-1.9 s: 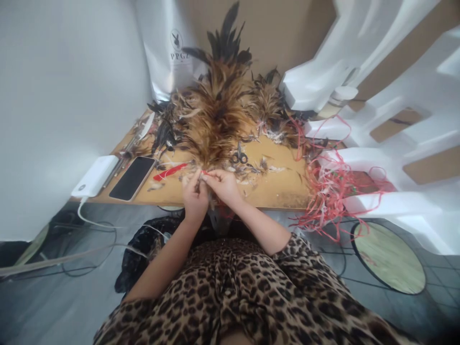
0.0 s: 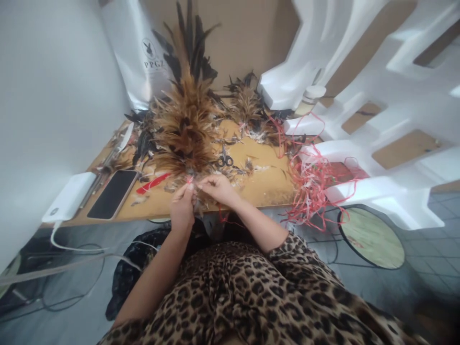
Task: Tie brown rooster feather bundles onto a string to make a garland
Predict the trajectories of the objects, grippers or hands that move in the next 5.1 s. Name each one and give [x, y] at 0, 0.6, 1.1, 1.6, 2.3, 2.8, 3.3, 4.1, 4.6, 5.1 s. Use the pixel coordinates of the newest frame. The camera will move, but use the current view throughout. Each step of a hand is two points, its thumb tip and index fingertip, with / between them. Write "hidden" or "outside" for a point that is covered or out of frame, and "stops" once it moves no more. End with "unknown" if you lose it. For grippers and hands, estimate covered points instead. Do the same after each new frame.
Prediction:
long brown and black feather garland: [185, 113] [172, 113] [171, 116] [169, 115] [172, 117] [168, 118] [174, 116] [173, 120] [171, 121] [176, 120]
red binding string: [223, 213] [218, 196] [216, 194] stops
small black feather bundle: hidden hidden [277, 134] [233, 168] [231, 168] [226, 126] [217, 134] stops
small dark brown feather bundle: hidden hidden hidden hidden [259, 143] [259, 143] [263, 143] [232, 134] [180, 168] [171, 175]
left hand: [194, 184]/[195, 189] [186, 180]/[187, 188] [186, 180]/[187, 188] [185, 181]/[186, 188] [185, 181]/[187, 188] [184, 182]/[186, 189] [186, 181]/[187, 188] [187, 180]/[188, 185] [184, 183]/[186, 182] [188, 183]/[190, 184]
right hand: [198, 185]/[198, 190] [290, 154]/[291, 153] [278, 146]/[280, 146] [249, 149]/[251, 149] [236, 168]/[240, 169] [247, 104]/[248, 95] [272, 139]/[272, 140] [244, 131]/[240, 130] [190, 174]/[189, 174] [183, 176]/[182, 175]

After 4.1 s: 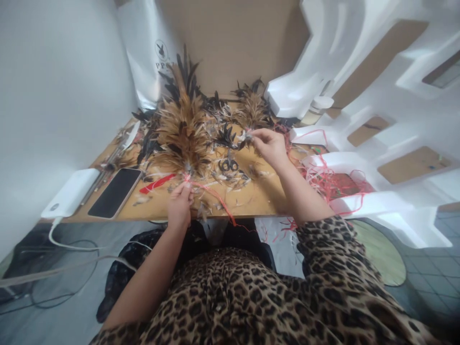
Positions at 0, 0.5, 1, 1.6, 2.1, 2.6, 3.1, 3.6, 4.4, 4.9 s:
long brown and black feather garland: [183, 123] [181, 123] [186, 122] [185, 117] [182, 120] [182, 122] [180, 122] [201, 123] [241, 148] [216, 153]
red binding string: [221, 201] [219, 203] [218, 200] [219, 199] [225, 213] [220, 214] [215, 212] [220, 201] [228, 184] [294, 112]
small dark brown feather bundle: [243, 141] [187, 172] [178, 178] [182, 175] [186, 172] [186, 173] [184, 175] hidden hidden hidden
left hand: [192, 183]/[193, 188] [189, 187]/[191, 185] [193, 186]/[195, 188] [190, 184]/[193, 189] [189, 184]/[192, 187] [189, 185]/[193, 190] [188, 186]/[190, 194] [187, 187]/[190, 189] [192, 191]/[195, 184] [160, 204]/[160, 202]
right hand: [253, 137]/[248, 136] [196, 178]/[195, 177] [189, 179]/[187, 178] [186, 172]/[184, 174] [191, 182]/[193, 184] [188, 181]/[192, 186] [188, 187]/[190, 191] [186, 191]/[190, 201] [191, 167]/[191, 167] unknown

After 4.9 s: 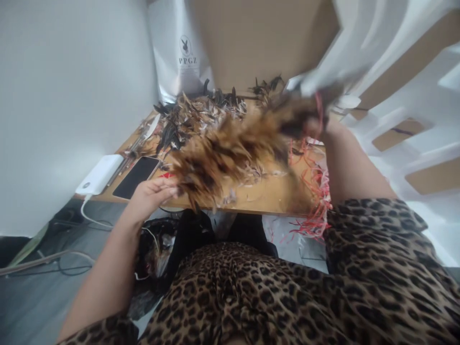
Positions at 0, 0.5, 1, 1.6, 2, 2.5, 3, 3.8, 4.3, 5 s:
long brown and black feather garland: [234, 146] [157, 99] [211, 92] [215, 112] [211, 111] [223, 103] [222, 104] [201, 112] [202, 112] [199, 119]
red binding string: [318, 107] [246, 176] [283, 183] [280, 184] [279, 186] [281, 187] [283, 189] [236, 175] [237, 180] [282, 184]
small brown feather bundle: [278, 151] [278, 151] [278, 151] [278, 151] [278, 151] [278, 151] [278, 151] [281, 151] [288, 147] [213, 161]
left hand: [178, 189]/[178, 188] [167, 168]/[160, 169] [203, 170]/[200, 177] [205, 180]/[202, 186] [203, 177]/[200, 175] [214, 184]/[212, 173] [218, 176]/[219, 177] [208, 175]/[204, 180] stops

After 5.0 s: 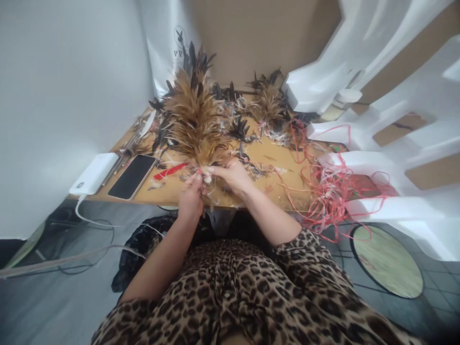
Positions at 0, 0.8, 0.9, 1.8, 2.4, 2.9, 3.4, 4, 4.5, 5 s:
long brown and black feather garland: [194, 115] [200, 108] [197, 106] [247, 119] [247, 153] [224, 151] [169, 80] [190, 96] [200, 107] [204, 108]
red binding string: [280, 182] [282, 184] [282, 184] [197, 169] [200, 163] [266, 173] [206, 163] [214, 196] [215, 201] [271, 176]
left hand: [205, 174]/[203, 175] [204, 175]/[204, 175] [203, 174]/[202, 175] [201, 181]/[202, 171] [199, 187]/[202, 178] [163, 202]/[160, 195] [180, 171]/[174, 172] [194, 177]/[191, 178] [198, 180]/[196, 183] [196, 182]/[194, 182]
right hand: [207, 169]/[209, 168] [202, 169]/[209, 170] [202, 171]/[208, 170] [201, 166]/[205, 170] [195, 154]/[201, 148] unknown

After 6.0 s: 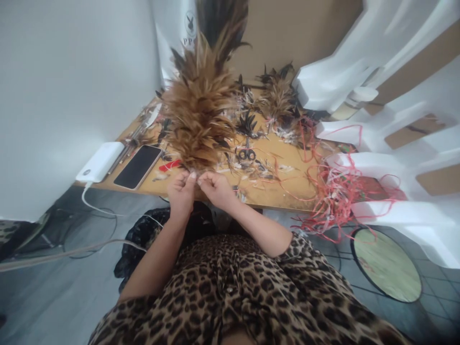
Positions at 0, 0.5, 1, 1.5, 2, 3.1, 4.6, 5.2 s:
long brown and black feather garland: [203, 98] [215, 101] [219, 102] [220, 87] [205, 93] [206, 95] [210, 93] [205, 91]
red binding string: [277, 172] [276, 174] [277, 173] [276, 172] [278, 173] [232, 171] [234, 185] [227, 176]
small brown feather bundle: hidden hidden [287, 136] [287, 136] [287, 136] hidden [200, 156] [200, 154]
left hand: [197, 172]/[192, 179] [195, 175]/[197, 178] [197, 176]/[199, 171] [204, 178]/[202, 167] [207, 174]/[209, 178] [210, 169]/[207, 169] [206, 171]/[209, 173] [203, 170]/[204, 172]
right hand: [199, 181]/[200, 187] [196, 184]/[198, 192] [199, 177]/[199, 181] [201, 171]/[207, 176] [206, 177]/[210, 182] unknown

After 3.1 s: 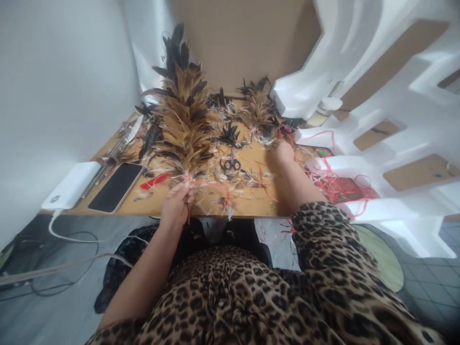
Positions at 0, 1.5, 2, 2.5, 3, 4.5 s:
long brown and black feather garland: [183, 113] [186, 113] [182, 110] [182, 109] [193, 108] [209, 161]
red binding string: [216, 185] [218, 200] [211, 192] [193, 184] hidden [230, 146]
left hand: [193, 185]/[190, 185] [188, 189]/[192, 190] [185, 187]/[187, 189] [184, 184]/[186, 186] [185, 187]/[186, 183] [142, 214]/[140, 210]

